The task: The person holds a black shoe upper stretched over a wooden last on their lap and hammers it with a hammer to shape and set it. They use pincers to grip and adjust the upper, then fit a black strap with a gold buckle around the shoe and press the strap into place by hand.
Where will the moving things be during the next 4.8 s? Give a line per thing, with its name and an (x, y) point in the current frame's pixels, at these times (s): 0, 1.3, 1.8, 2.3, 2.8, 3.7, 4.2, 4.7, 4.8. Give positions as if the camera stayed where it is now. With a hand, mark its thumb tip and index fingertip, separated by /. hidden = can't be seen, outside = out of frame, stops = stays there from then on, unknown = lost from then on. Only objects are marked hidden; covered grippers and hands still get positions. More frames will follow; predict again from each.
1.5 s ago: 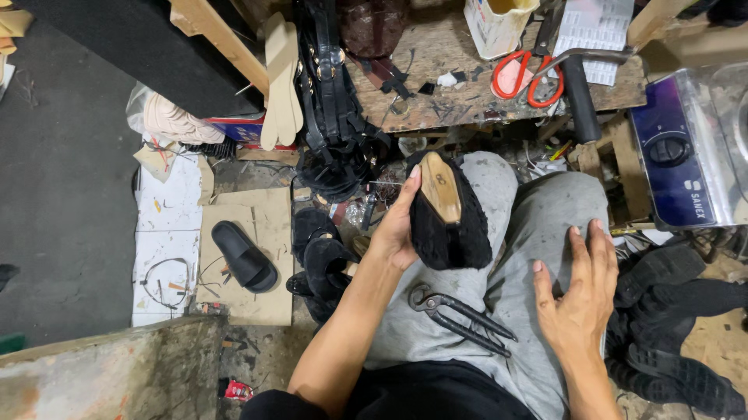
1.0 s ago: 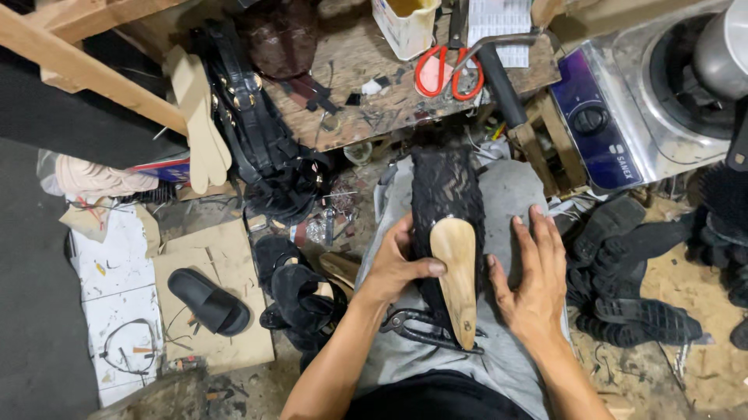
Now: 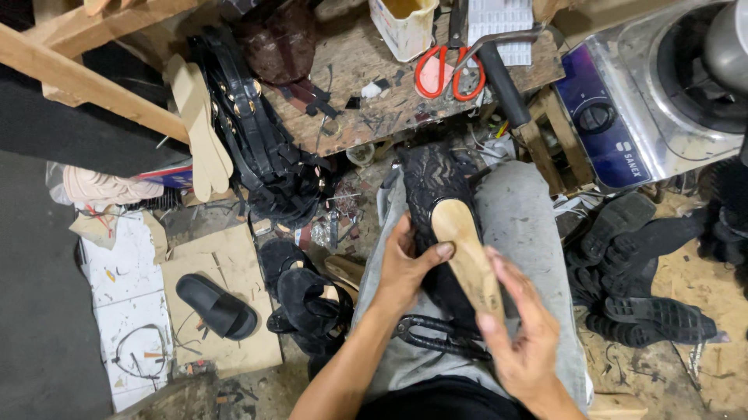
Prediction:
black shoe upper on wooden last: (453, 233) (442, 208) (436, 181) (467, 184) (475, 188) (453, 197) (463, 188) (456, 196) (458, 195)
black metal pincers: (437, 336) (458, 308) (554, 136) (562, 158) (565, 189) (521, 208) (565, 182) (554, 154) (556, 157)
left hand: (449, 249)/(437, 213) (492, 199)/(497, 154) (495, 163)/(494, 130) (504, 181)/(511, 141) (492, 194)/(502, 148) (485, 205)/(499, 153) (494, 188)/(503, 141) (504, 167)/(491, 163) (506, 170)/(494, 166)
right hand: (490, 307)/(502, 264) (460, 326)/(448, 303) (504, 159)/(540, 158) (521, 171)/(545, 159) (539, 208)/(552, 208) (537, 238)/(545, 220) (531, 206)/(543, 207) (521, 167)/(541, 156) (524, 172)/(542, 157)

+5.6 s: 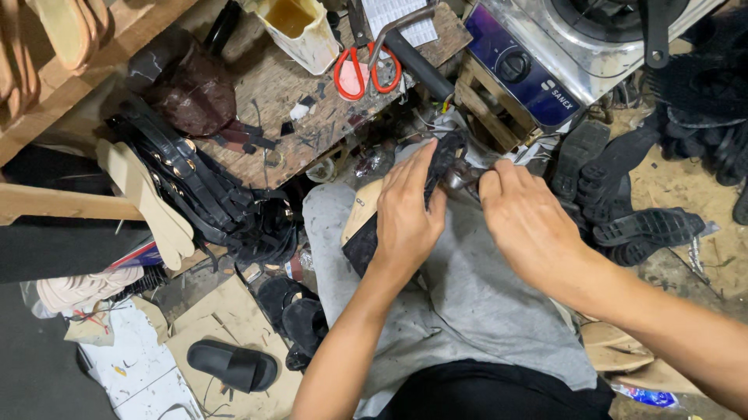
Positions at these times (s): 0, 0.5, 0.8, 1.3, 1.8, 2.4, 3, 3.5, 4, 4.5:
black shoe upper on wooden last: (400, 201) (400, 193) (398, 195) (402, 199) (411, 203) (412, 202) (414, 215) (412, 220) (393, 253) (386, 255)
black metal pincers: (470, 182) (465, 180) (460, 175) (459, 173) (460, 171) (467, 167) (464, 172) (467, 175) (482, 361) (482, 361)
left hand: (435, 189)/(431, 140) (434, 188)/(427, 138) (430, 171)/(427, 135) (430, 165)/(427, 135) (433, 160)/(432, 137) (438, 159)/(437, 139) (438, 152)/(442, 138) (441, 152)/(445, 144) (344, 189)/(342, 151) (349, 204)/(365, 186)
right hand: (504, 214)/(495, 191) (480, 201)/(488, 178) (484, 195)/(489, 179) (485, 190)/(488, 179) (493, 190)/(495, 177) (478, 189)/(490, 173) (461, 192)/(475, 182) (466, 191)/(474, 193) (478, 251)/(459, 245) (398, 73)/(408, 43)

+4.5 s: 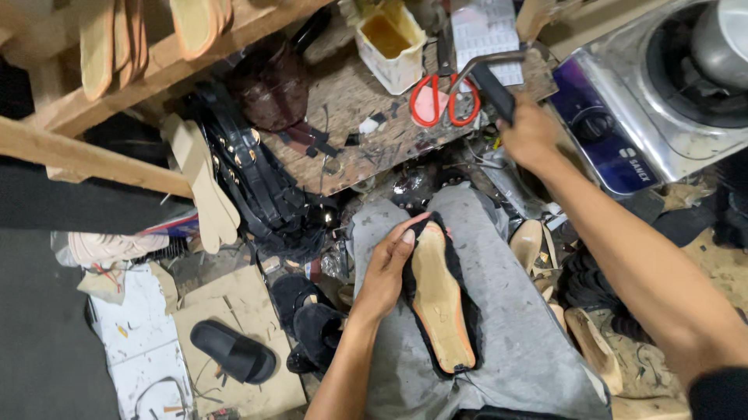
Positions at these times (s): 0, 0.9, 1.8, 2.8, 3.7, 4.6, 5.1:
black shoe upper on wooden last: (442, 295) (455, 301) (460, 316) (461, 313) (464, 328) (460, 252) (483, 281)
black metal pincers: (497, 414) (497, 414) (497, 414) (497, 414) hidden (552, 368) (565, 324)
black-handled hammer: (493, 89) (596, 316) (507, 280) (504, 226) (458, 113) stops
left hand: (415, 236)/(431, 220) (454, 257)/(445, 221) (450, 260)/(453, 221) (403, 229)/(452, 220) (469, 291)/(464, 269) (457, 236)/(418, 185) (475, 293)/(481, 229)
right hand: (486, 114)/(504, 87) (518, 316)/(517, 287) (492, 302)/(500, 279) (493, 255)/(503, 260) (505, 388)/(510, 382) (528, 386)/(524, 365) (564, 345)/(538, 321)

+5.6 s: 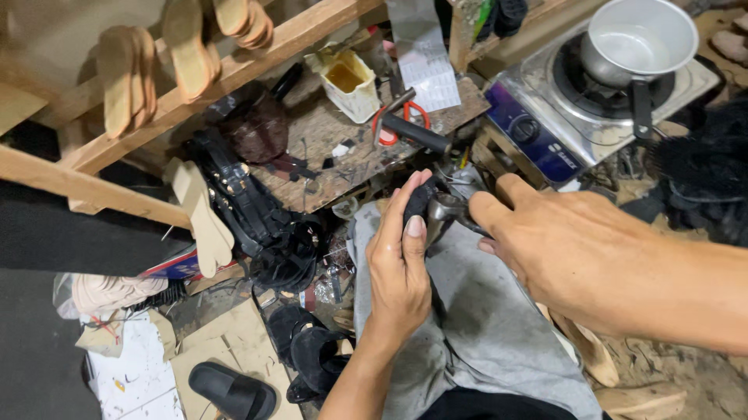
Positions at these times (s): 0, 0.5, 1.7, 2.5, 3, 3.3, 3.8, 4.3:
black shoe upper on wooden last: (421, 212) (396, 214) (398, 233) (400, 243) (408, 247) (412, 252) (406, 249) (403, 256)
black metal pincers: (458, 213) (432, 218) (427, 232) (428, 232) (435, 241) (437, 244) (422, 249) (414, 271)
left hand: (414, 216)/(417, 175) (394, 199)/(395, 163) (387, 214)/(363, 157) (386, 229)/(349, 166) (392, 234)/(365, 172) (400, 245)/(369, 180) (390, 244)/(370, 176) (384, 254)/(380, 200)
right hand: (505, 251)/(511, 228) (449, 235)/(457, 215) (443, 246)/(448, 225) (443, 261)/(454, 237) (450, 274)/(463, 259) (461, 286)/(461, 254) (478, 270)/(471, 255) (434, 289)/(441, 271)

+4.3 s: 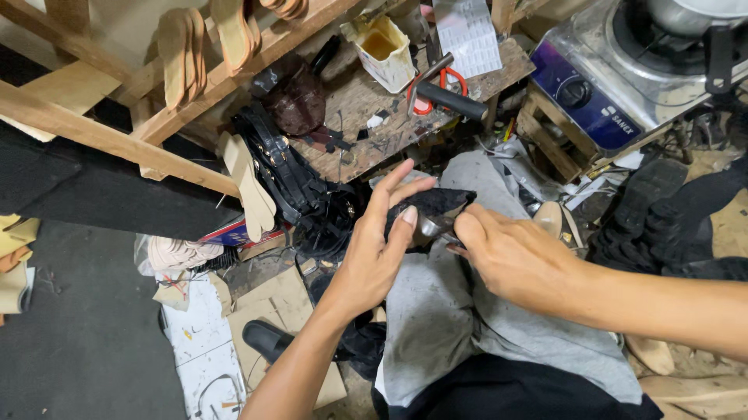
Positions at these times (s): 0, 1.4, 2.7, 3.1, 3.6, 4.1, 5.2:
black shoe upper on wooden last: (428, 213) (417, 225) (465, 242) (463, 245) (468, 247) (470, 249) (469, 253)
black metal pincers: (442, 232) (422, 278) hidden (457, 321) stops
black-handled hammer: (445, 98) (445, 98) (436, 77) (437, 68) (587, 236) (532, 222) (541, 183)
left hand: (409, 211)/(406, 158) (397, 256)/(393, 212) (442, 169)/(472, 185) (433, 164)/(473, 189) (440, 164)/(476, 188) (441, 161)/(477, 183) (432, 162)/(476, 184)
right hand: (461, 250)/(469, 232) (420, 298)/(438, 282) (455, 96)/(459, 73) (438, 95)/(442, 63) (521, 256)/(536, 256) (524, 253)/(531, 251) (508, 211)/(508, 199)

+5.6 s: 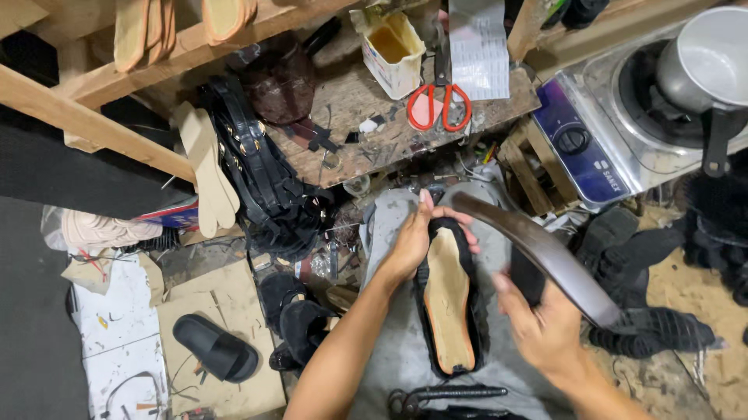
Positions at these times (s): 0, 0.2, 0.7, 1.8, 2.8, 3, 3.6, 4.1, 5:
black shoe upper on wooden last: (449, 297) (449, 299) (451, 301) (459, 312) (490, 238) (455, 223) (438, 255) (492, 290) (434, 275)
black-handled hammer: (533, 264) (484, 247) (565, 303) (478, 121) (472, 123) stops
left hand: (422, 192)/(467, 222) (422, 189)/(454, 208) (423, 195)/(467, 226) (461, 264)/(460, 251) (421, 244)/(428, 219) (445, 278)/(435, 238) (425, 268)/(420, 243) (416, 308)/(407, 292) (443, 267)/(402, 208)
right hand: (495, 273)/(495, 263) (473, 275)/(481, 255) (519, 299)/(519, 298) (467, 135)/(484, 115) (522, 294)/(521, 255) (474, 326)/(498, 274) (462, 352)/(467, 355) (493, 319)/(526, 215) (489, 325)/(492, 317)

